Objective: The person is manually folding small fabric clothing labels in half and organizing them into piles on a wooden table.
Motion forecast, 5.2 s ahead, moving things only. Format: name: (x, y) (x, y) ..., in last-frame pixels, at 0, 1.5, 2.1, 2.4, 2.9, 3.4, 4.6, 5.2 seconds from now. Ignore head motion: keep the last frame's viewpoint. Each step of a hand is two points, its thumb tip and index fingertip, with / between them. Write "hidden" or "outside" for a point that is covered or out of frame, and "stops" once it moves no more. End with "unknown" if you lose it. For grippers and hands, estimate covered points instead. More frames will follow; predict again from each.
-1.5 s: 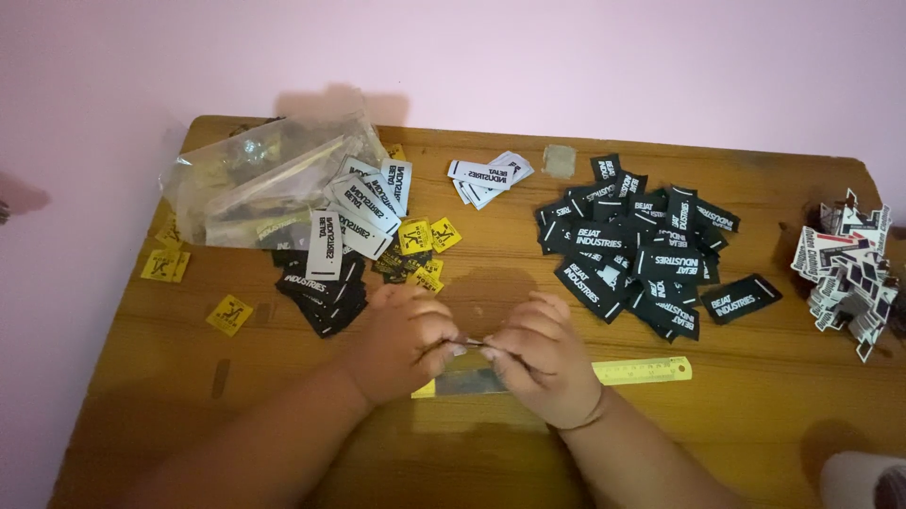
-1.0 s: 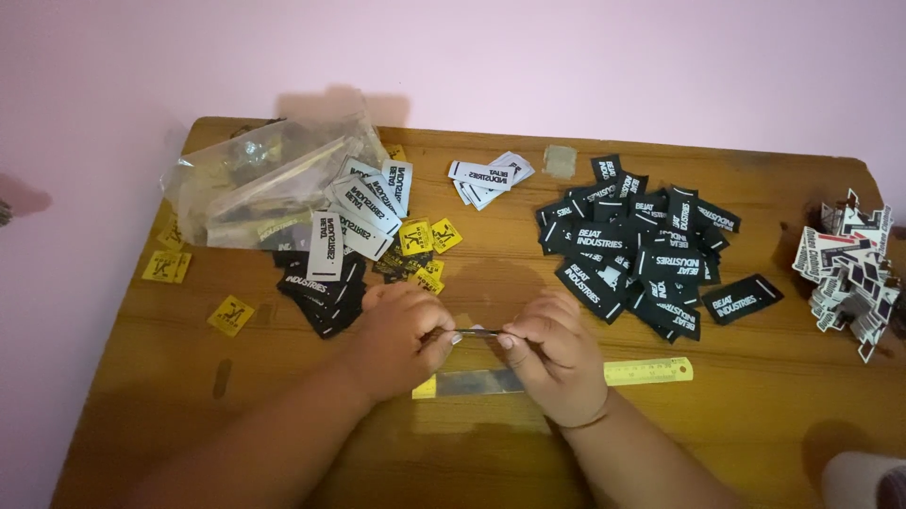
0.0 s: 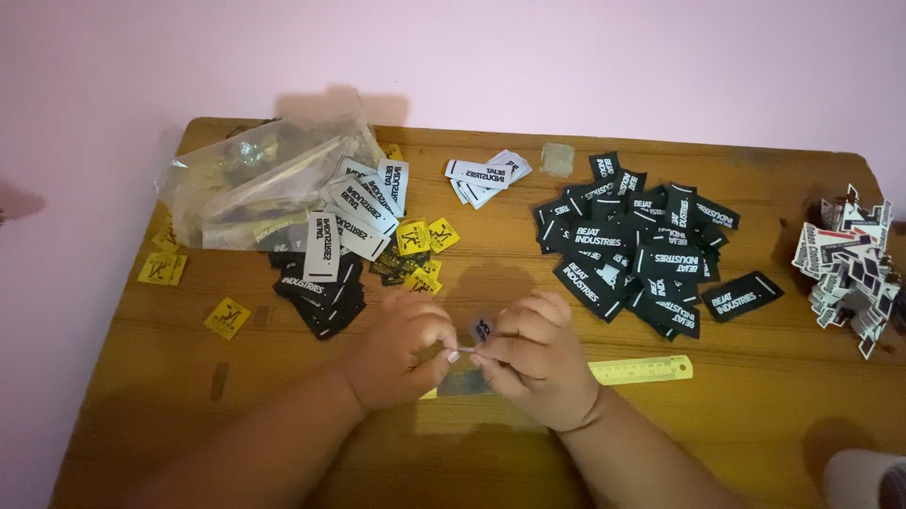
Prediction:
black fabric label with white reverse: (474, 341) (451, 323) (466, 350) (467, 349) (471, 342) (475, 331) (468, 332) (473, 344)
left hand: (449, 352)/(449, 355) (428, 315)/(435, 302) (460, 352)/(461, 349) (455, 349)/(462, 349) (461, 343)/(459, 342) (451, 328)/(446, 346) (448, 347)/(452, 321) (454, 352)/(451, 358)
right hand: (473, 355)/(478, 351) (474, 343)/(476, 343) (471, 349)/(473, 354) (468, 357)/(471, 353) (485, 341)/(495, 349) (508, 326)/(509, 332) (485, 335)/(483, 341) (477, 358)/(475, 358)

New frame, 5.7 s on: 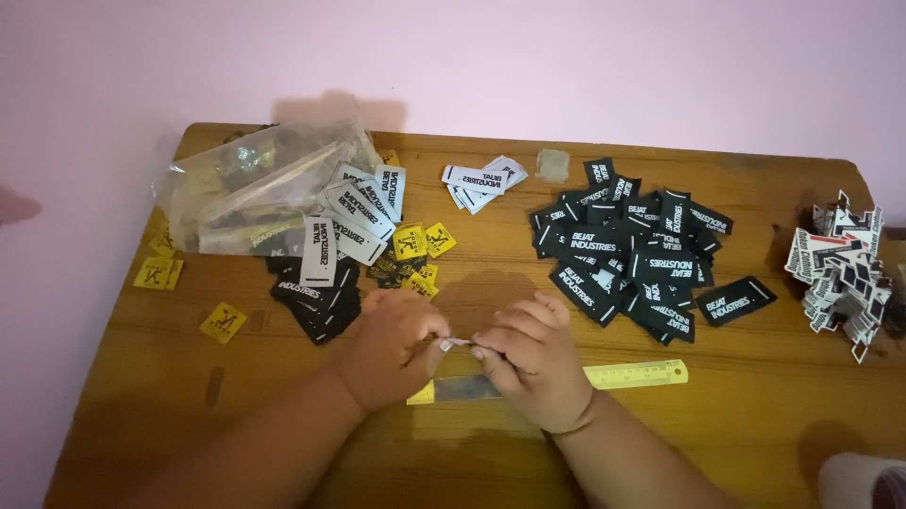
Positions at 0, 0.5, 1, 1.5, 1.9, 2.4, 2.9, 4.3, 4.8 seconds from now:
black fabric label with white reverse: (459, 342) (457, 342) (449, 312) (469, 352) (459, 334) (462, 357) (462, 350) (463, 360) (446, 341)
left hand: (438, 343)/(439, 350) (442, 335)/(436, 352) (406, 296)/(410, 303) (448, 349)/(454, 354) (429, 324)/(430, 337) (454, 359)/(457, 357) (443, 351)/(457, 344) (459, 359)/(459, 362) (412, 312)/(412, 318)
right hand: (474, 350)/(477, 343) (475, 351)/(470, 353) (482, 334)/(482, 336) (464, 357)/(472, 349) (481, 342)/(485, 336) (466, 361)/(466, 356) (472, 357)/(471, 352) (471, 358)/(464, 359) (468, 352)/(471, 349)

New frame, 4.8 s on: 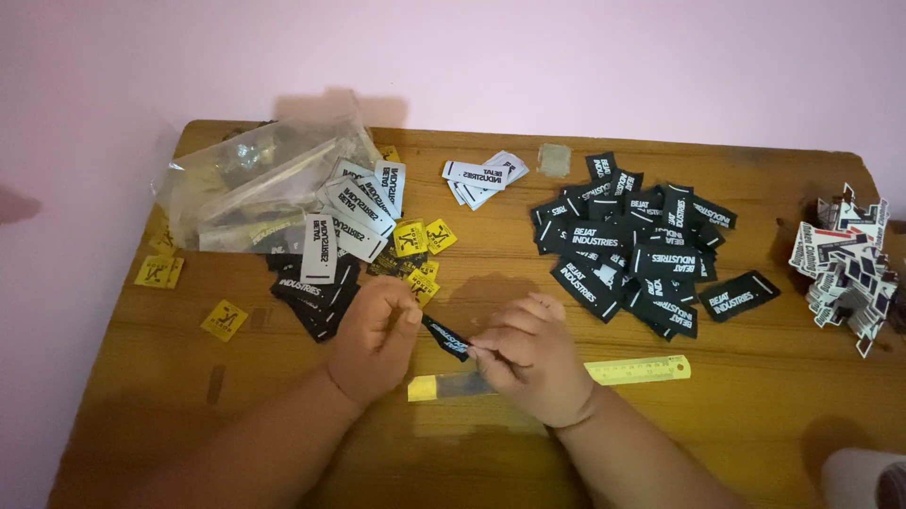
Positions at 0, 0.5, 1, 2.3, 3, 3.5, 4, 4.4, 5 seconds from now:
black fabric label with white reverse: (446, 338) (463, 334) (460, 361) (463, 356) (458, 348) (460, 352) (456, 326) (464, 348) (463, 355)
left hand: (412, 309)/(412, 315) (453, 353)/(460, 351) (452, 364)/(452, 360) (457, 357)/(455, 354) (458, 362)/(454, 343) (453, 346)/(444, 357) (425, 310)/(424, 324) (452, 350)/(457, 350) (456, 359)/(457, 351)

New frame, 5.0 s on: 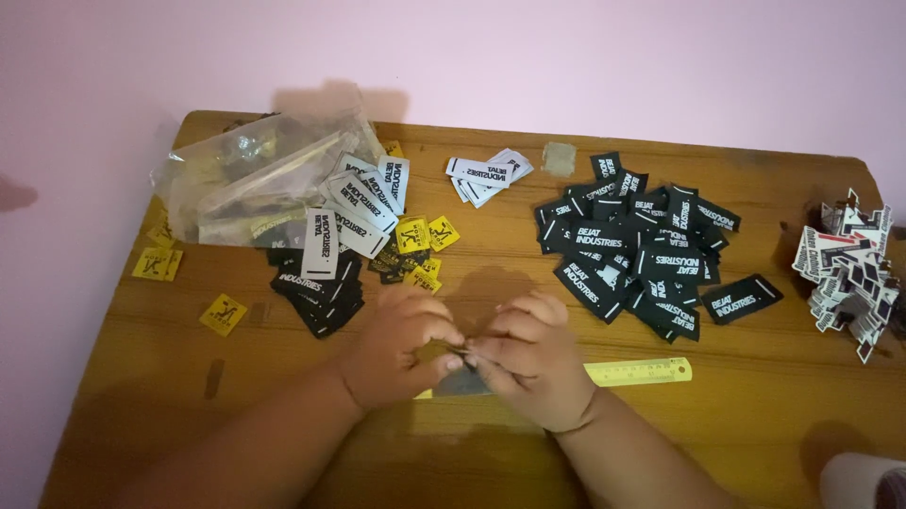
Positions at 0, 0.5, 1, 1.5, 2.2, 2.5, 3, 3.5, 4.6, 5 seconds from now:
black fabric label with white reverse: (466, 353) (454, 355) (470, 363) (448, 333) (468, 357) (468, 344) (464, 339) (465, 341) (469, 356) (466, 352)
left hand: (458, 358)/(459, 349) (448, 342)/(445, 351) (464, 367)/(466, 365) (416, 309)/(418, 322) (460, 356)/(462, 355) (454, 347)/(461, 344) (455, 349)/(450, 352) (444, 338)/(445, 347) (459, 359)/(469, 343) (457, 354)/(458, 351)
right hand: (469, 356)/(467, 348) (469, 358)/(475, 350) (470, 357)/(476, 367) (470, 345)/(475, 346) (465, 364)/(467, 353) (473, 350)/(475, 350) stops

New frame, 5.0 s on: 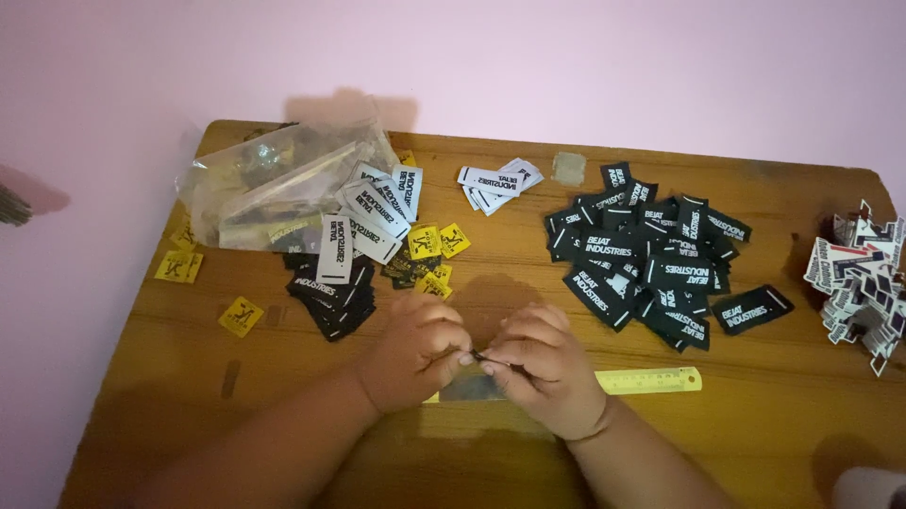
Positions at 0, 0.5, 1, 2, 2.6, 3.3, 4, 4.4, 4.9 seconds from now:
black fabric label with white reverse: (477, 356) (473, 357) (476, 358) (485, 346) (477, 318) (479, 365) (479, 347) (477, 365) (472, 333)
left hand: (469, 358)/(468, 356) (468, 365)/(476, 347) (463, 346)/(461, 357) (456, 340)/(447, 350) (459, 346)/(457, 298) (473, 365)/(470, 352) (463, 347)/(460, 351) (476, 363)/(474, 365) (441, 317)/(439, 331)
right hand: (483, 365)/(487, 356) (478, 364)/(479, 359) (486, 359)/(490, 350) (489, 356)/(487, 347) (499, 339)/(501, 352) (483, 364)/(483, 359) (485, 355)/(479, 347) (482, 364)/(477, 364) (492, 343)/(494, 345)

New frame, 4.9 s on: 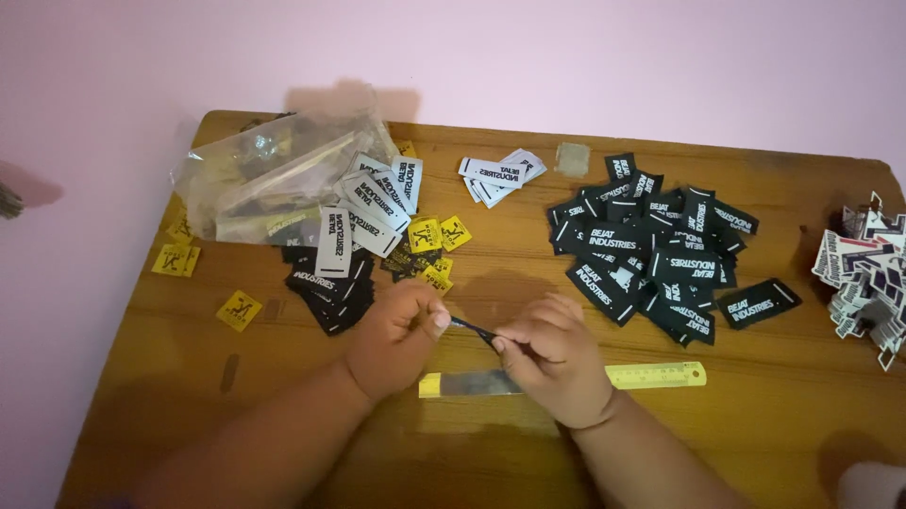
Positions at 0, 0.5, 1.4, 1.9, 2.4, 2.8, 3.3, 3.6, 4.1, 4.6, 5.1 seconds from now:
black fabric label with white reverse: (473, 329) (480, 357) (476, 365) (477, 353) (477, 356) (467, 342) (466, 357) (581, 259) (610, 233) stops
left hand: (441, 313)/(439, 327) (476, 360)/(480, 354) (476, 360)/(474, 367) (458, 336)/(454, 346) (474, 356)/(470, 362) (437, 317)/(428, 336) (446, 321)/(437, 335) (454, 332)/(458, 334) (459, 344)/(461, 331) (453, 330)/(450, 310) (360, 280)/(340, 240)
right hand: (494, 339)/(496, 341) (483, 352)/(486, 358) (480, 362)/(478, 359) (482, 356)/(492, 353) (481, 359)/(481, 359) (493, 343)/(487, 338) (491, 367)/(470, 369) (571, 305)/(594, 262) (476, 370)/(472, 353) (552, 273)/(564, 253) (588, 270)/(586, 257)

